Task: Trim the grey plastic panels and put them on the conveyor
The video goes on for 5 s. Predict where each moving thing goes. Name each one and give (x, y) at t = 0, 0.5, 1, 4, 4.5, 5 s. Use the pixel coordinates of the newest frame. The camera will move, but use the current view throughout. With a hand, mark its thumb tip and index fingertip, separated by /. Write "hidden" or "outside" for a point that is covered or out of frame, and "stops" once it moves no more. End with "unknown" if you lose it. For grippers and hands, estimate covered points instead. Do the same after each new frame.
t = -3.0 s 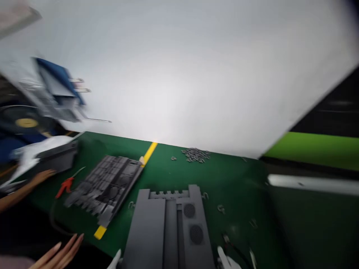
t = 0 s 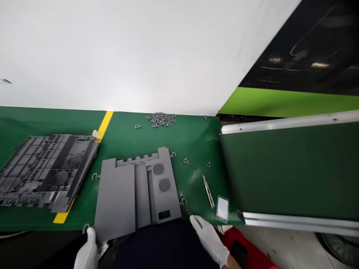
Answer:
side cutters with dark red handles: (187, 210) (190, 210) (190, 211) (185, 189) (173, 160) (173, 159)
right hand: (192, 218)/(190, 220) (192, 212)/(188, 216) (189, 210)/(186, 211) (187, 186)/(184, 199) (173, 158)/(172, 170) (172, 155)/(171, 167)

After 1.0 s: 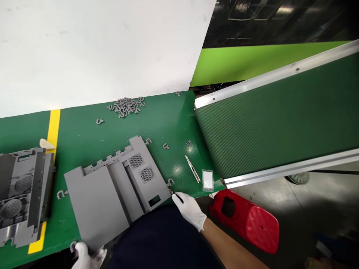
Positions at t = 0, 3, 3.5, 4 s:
grey plastic panel with two round vents: (115, 193) hidden (122, 194) (122, 195)
side cutters with dark red handles: (176, 195) (167, 176) (149, 151) (149, 149)
right hand: (174, 195)/(173, 196) (168, 173)/(169, 186) (148, 149)/(152, 161) (146, 146)/(150, 158)

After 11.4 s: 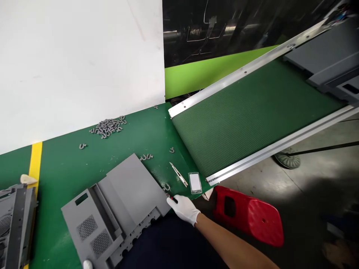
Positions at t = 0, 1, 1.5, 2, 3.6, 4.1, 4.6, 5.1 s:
side cutters with dark red handles: (172, 198) (166, 194) (169, 190) (171, 186) (157, 177) (143, 166) stops
right hand: (168, 198)/(173, 206) (163, 193)/(170, 200) unknown

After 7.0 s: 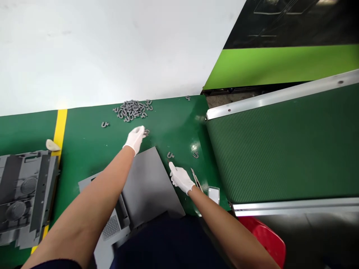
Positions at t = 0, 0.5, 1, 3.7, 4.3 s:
grey plastic panel with two round vents: (136, 198) (133, 204) outside outside outside
side cutters with dark red handles: (171, 166) (189, 188) (181, 185) (161, 208) (161, 208)
silver utility knife: (196, 179) (196, 179) (196, 179) (70, 206) (33, 201)
small grey hook-shaped plastic tab: (146, 132) (132, 127) (132, 127) (132, 127) hidden
left hand: (145, 128)/(144, 130) (156, 149)/(148, 154) (38, 188)/(23, 207) outside/(27, 196) outside/(7, 211)
right hand: (171, 162)/(170, 176) (187, 175)/(185, 187) (177, 193)/(179, 194) (47, 232)/(92, 231) outside/(78, 197)

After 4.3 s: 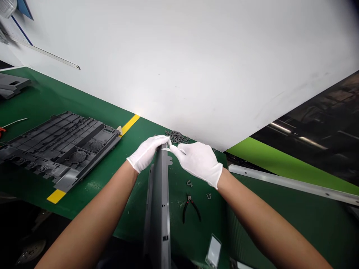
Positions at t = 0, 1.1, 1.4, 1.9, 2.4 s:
silver utility knife: (170, 150) (170, 152) (170, 155) (181, 163) (167, 253)
left hand: (169, 138)/(171, 148) (171, 139)/(172, 148) (171, 139)/(171, 148) (175, 149)/(175, 140) (178, 156)/(176, 143)
right hand: (172, 147)/(182, 160) (174, 152)/(186, 161) (173, 155)/(186, 165) (189, 163)/(205, 179) (187, 248)/outside

